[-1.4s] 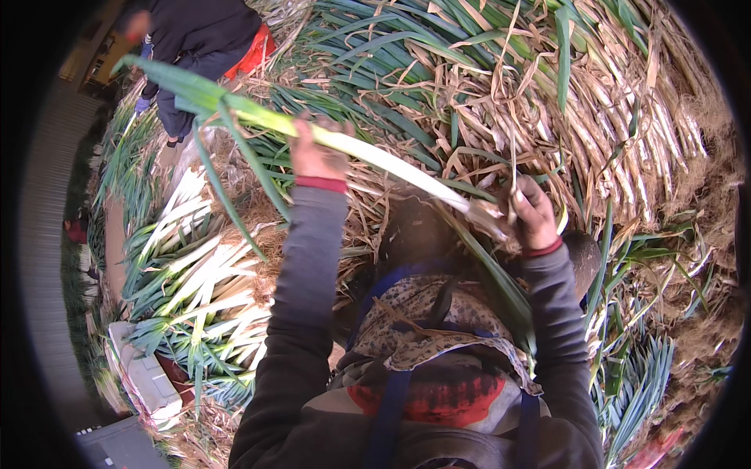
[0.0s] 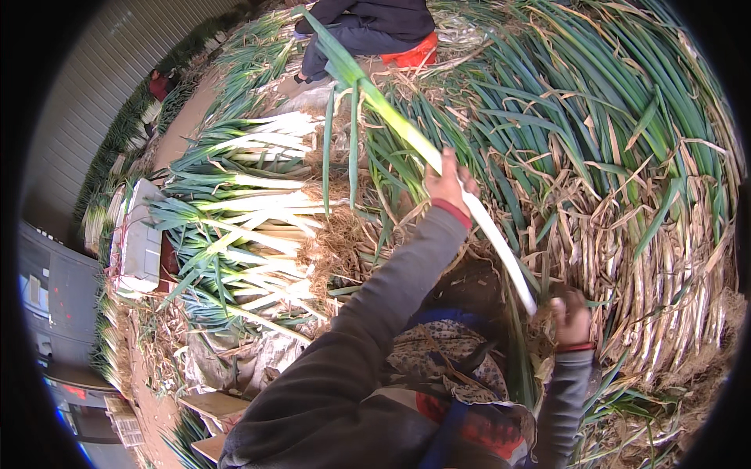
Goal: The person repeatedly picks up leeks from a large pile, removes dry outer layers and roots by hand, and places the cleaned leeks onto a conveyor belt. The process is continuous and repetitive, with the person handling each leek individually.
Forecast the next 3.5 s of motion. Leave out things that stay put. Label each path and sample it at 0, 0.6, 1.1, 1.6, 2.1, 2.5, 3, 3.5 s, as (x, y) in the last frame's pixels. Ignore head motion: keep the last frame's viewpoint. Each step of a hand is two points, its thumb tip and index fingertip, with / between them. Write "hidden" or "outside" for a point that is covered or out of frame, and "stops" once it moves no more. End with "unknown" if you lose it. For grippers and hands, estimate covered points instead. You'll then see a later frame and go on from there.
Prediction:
broad green leaf with white sheath: (519, 346) (519, 346) (519, 346) (519, 346) (433, 419) hidden hidden hidden
left hand: (443, 147)/(453, 154) (214, 187)/(216, 194) (321, 196)/(322, 198) (548, 322)/(551, 324) (590, 429)/(585, 431) (616, 360)/(615, 365) (630, 303)/(629, 308) (512, 193)/(518, 194)
right hand: (550, 301)/(558, 287) (590, 333)/(595, 327) (569, 339)/(574, 337) (491, 410)/(505, 409) (333, 453)/(334, 453) outside (345, 454)/(344, 455) (492, 446)/(494, 443)

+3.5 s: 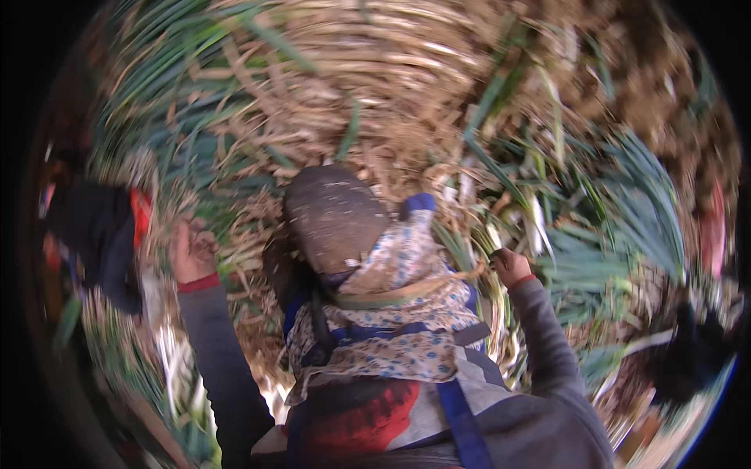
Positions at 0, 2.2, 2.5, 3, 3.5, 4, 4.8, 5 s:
bunch of thin leeks with dry leaves: (228, 252) (228, 252) (238, 252) (248, 253) (258, 253) (231, 229) (229, 204) (229, 204)
left hand: (181, 228)/(188, 217) (182, 340)/(188, 334) (228, 276)/(229, 283) (241, 269)/(251, 263) (250, 263)/(253, 259) (214, 231)/(218, 223) (257, 231)/(242, 226) (289, 219)/(288, 219)
right hand: (496, 262)/(495, 258) (333, 217)/(334, 213) (279, 207)/(277, 197) (269, 249)/(275, 238) (254, 217)/(258, 211) (217, 221)/(214, 209) (333, 216)/(330, 184) (373, 243)/(375, 215)

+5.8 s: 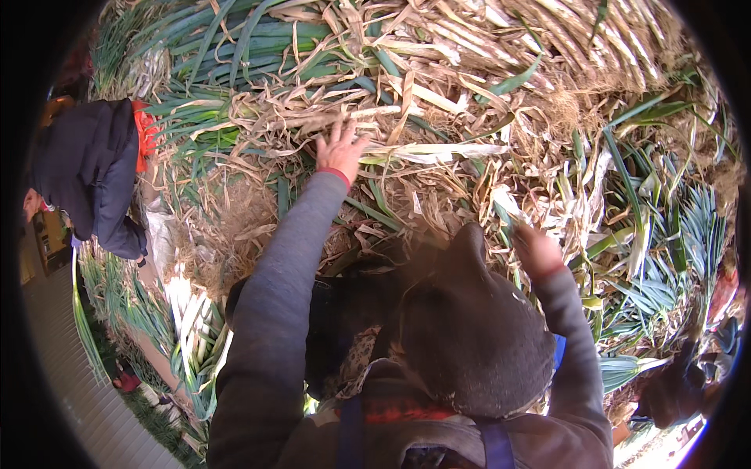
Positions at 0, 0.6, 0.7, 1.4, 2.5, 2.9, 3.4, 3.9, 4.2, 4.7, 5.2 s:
thin red tying string: hidden hidden hidden hidden hidden (413, 172) (377, 166) (338, 148) stops
left hand: (353, 158)/(366, 134) (314, 151)/(319, 126) (317, 155)/(321, 130) (355, 199)/(351, 193) (420, 216)/(430, 186) (427, 209)/(426, 193) (365, 194)/(370, 177) (223, 190)/(233, 202) (218, 177)/(228, 186) (214, 192)/(225, 203) (244, 293)/(237, 288)
right hand: (509, 251)/(510, 244) (521, 226)/(522, 210) (529, 243)/(531, 227) (566, 306)/(572, 297) (498, 225)/(498, 219) (543, 231)/(522, 219) (498, 245)/(496, 241) (545, 143)/(564, 124) (540, 252)/(551, 237) (527, 313)/(527, 313) (536, 15)/(549, 4)

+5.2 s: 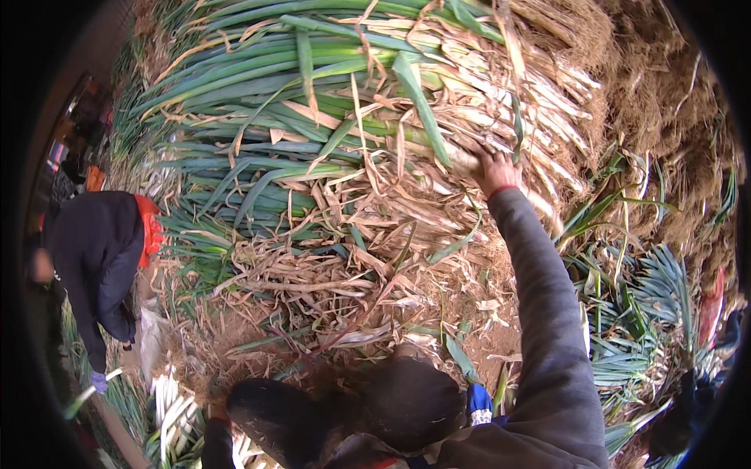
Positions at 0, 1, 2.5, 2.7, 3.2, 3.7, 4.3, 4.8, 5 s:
slender leek with green leaves: (417, 138) (367, 291) (370, 330) (373, 327) (363, 328) (365, 314) (367, 332) (284, 307) (284, 301)
left hand: (232, 405)/(225, 399) (303, 313)/(336, 286) (312, 312)/(333, 299) (319, 309)/(338, 294) (304, 320)/(329, 318) (299, 315)/(330, 282) (326, 316)/(330, 299) (216, 288)/(234, 274) (212, 272)/(230, 259)
right hand: (473, 176)/(484, 162) (431, 333)/(432, 335) (424, 326)/(430, 325) (428, 331)/(430, 328) (490, 342)/(493, 344) (368, 341)/(378, 331) (384, 336)/(390, 336) (525, 342)/(522, 346) (530, 348)/(529, 338)

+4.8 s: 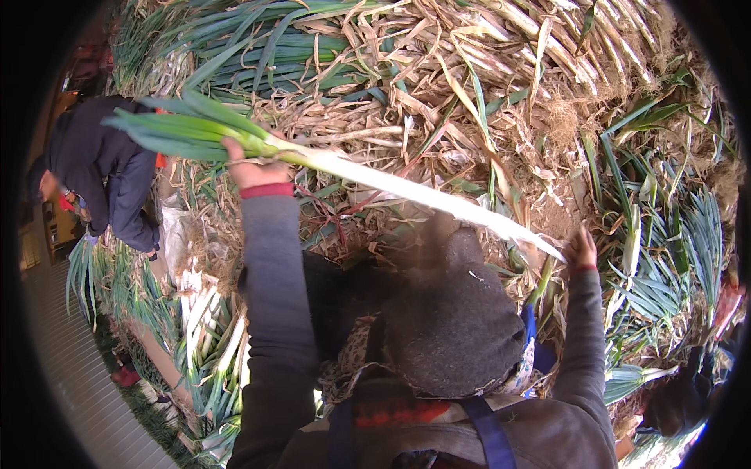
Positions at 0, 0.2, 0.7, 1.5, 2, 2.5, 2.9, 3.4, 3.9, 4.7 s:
slender leek with green leaves: (307, 158) (313, 152) (319, 118) (230, 122) (347, 121) (199, 301) (235, 348) stops
thick leek with broad leaves: outside outside outside outside outside outside outside (473, 110) (534, 256) (424, 162)
left hand: (223, 139)/(245, 121) (220, 126)/(242, 108) (377, 126)/(390, 124) (305, 111)/(308, 127) (470, 223)/(467, 212) (237, 280)/(241, 265) (215, 345)/(221, 337) (251, 225)/(258, 220) (424, 141)/(440, 123) (344, 142)/(379, 119)
right hand: (579, 230)/(575, 234) (584, 238)/(583, 227) (450, 214)/(435, 205) (586, 306)/(591, 305) (331, 111)/(349, 100) (535, 164)/(538, 157) (501, 24)/(507, 10) (498, 189)/(507, 174) (483, 187)/(480, 176) (418, 185)/(428, 167)

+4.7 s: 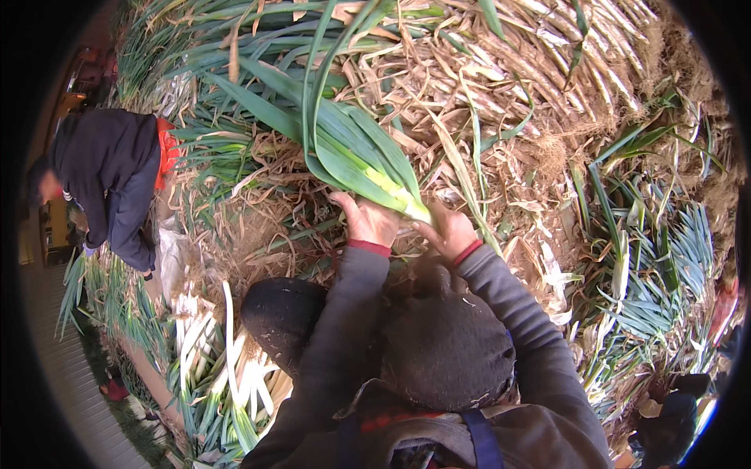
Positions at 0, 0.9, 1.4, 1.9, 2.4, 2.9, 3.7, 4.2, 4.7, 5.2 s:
thick leek with broad leaves: (420, 213) (338, 188) (357, 204) (388, 220) (310, 205) (292, 189) (200, 237) (152, 340) (213, 381) hidden
few unpeeled leeks with dry skins: hidden hidden hidden hidden hidden hidden (391, 96) (391, 96) (391, 96) (382, 118)
left hand: (344, 184)/(376, 160) (272, 167)/(294, 140) (282, 184)/(329, 144) (337, 191)/(352, 176) (250, 189)/(275, 171) (222, 166)/(249, 146) (224, 212)/(241, 229) (145, 329)/(157, 333) (199, 379)/(212, 371) (208, 307)/(213, 306)
right hand: (413, 224)/(422, 207) (479, 248)/(486, 215) (410, 237)/(409, 228) (389, 210)/(394, 212) (522, 230)/(515, 229) (466, 262)/(469, 229) (546, 294)/(552, 283) (548, 229)/(537, 224) (479, 135)/(482, 121) (445, 190)/(452, 178)

